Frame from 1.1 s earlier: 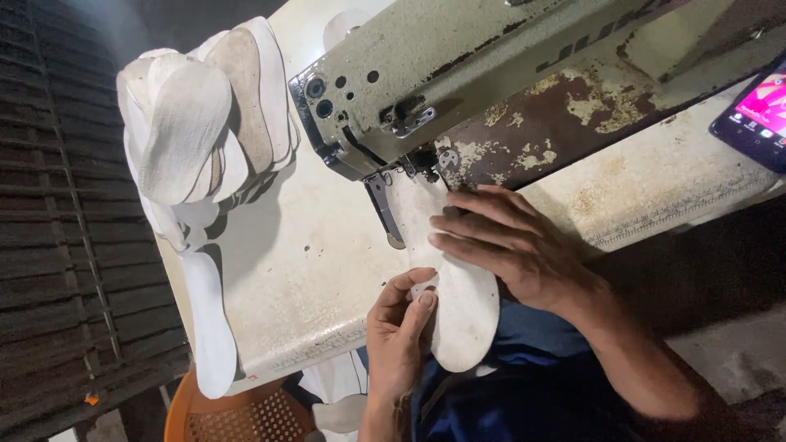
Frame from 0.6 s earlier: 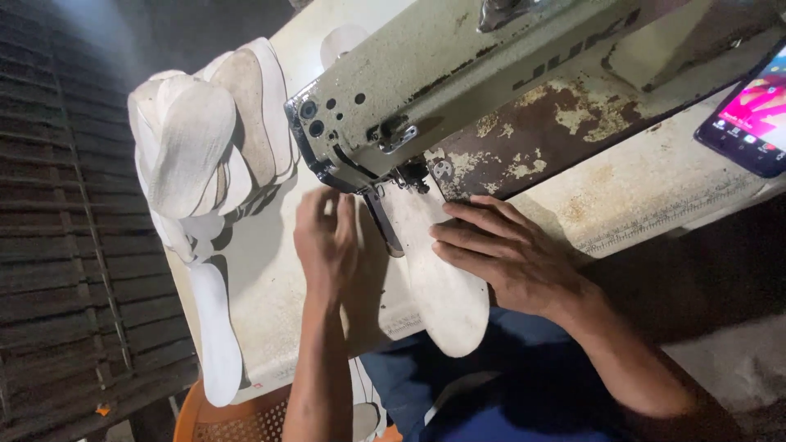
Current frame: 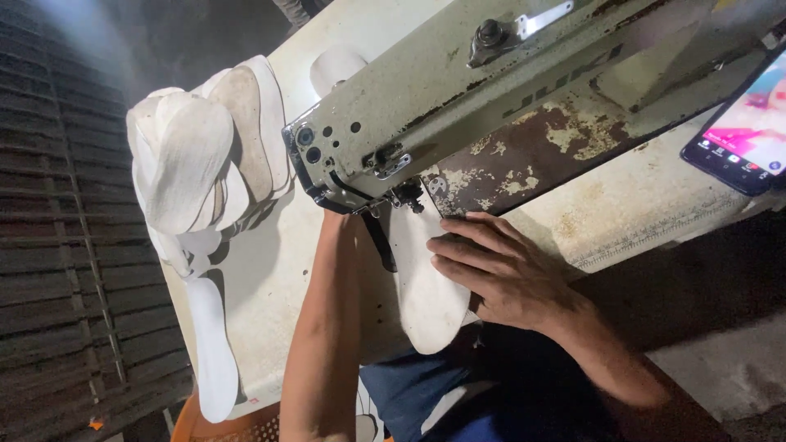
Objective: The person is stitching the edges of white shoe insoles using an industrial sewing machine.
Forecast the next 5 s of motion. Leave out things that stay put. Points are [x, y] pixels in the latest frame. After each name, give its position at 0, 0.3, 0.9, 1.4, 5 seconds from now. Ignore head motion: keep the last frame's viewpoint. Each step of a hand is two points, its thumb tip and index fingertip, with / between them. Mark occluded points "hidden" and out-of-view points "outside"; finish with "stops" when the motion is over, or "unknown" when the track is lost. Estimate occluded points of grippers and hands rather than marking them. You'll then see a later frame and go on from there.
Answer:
white shoe insole: [425, 252] [418, 249] [410, 241] [401, 237] [387, 217]
white shoe insole: [335, 71] [278, 109] [161, 174] [174, 161] [184, 178]
left hand: [323, 147]/[321, 149] [269, 129]/[267, 133] [169, 214]/[141, 202] [134, 162]/[143, 173] unknown
right hand: [452, 278]/[434, 263] [453, 280]/[433, 266] [449, 276]/[425, 265] [442, 278]/[425, 269] outside

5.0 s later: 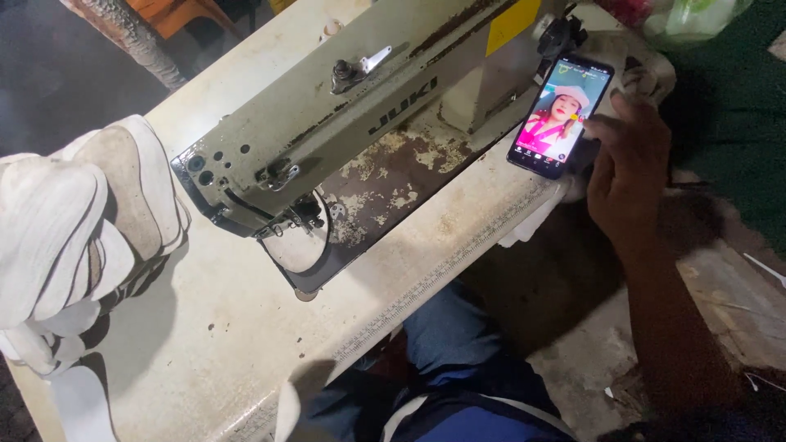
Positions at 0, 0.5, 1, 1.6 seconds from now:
white shoe insole: hidden hidden [326, 396] [363, 363]
right hand: [608, 137]/[589, 122] [607, 143]/[592, 122] [608, 140]/[593, 117] [426, 281]/[405, 257]

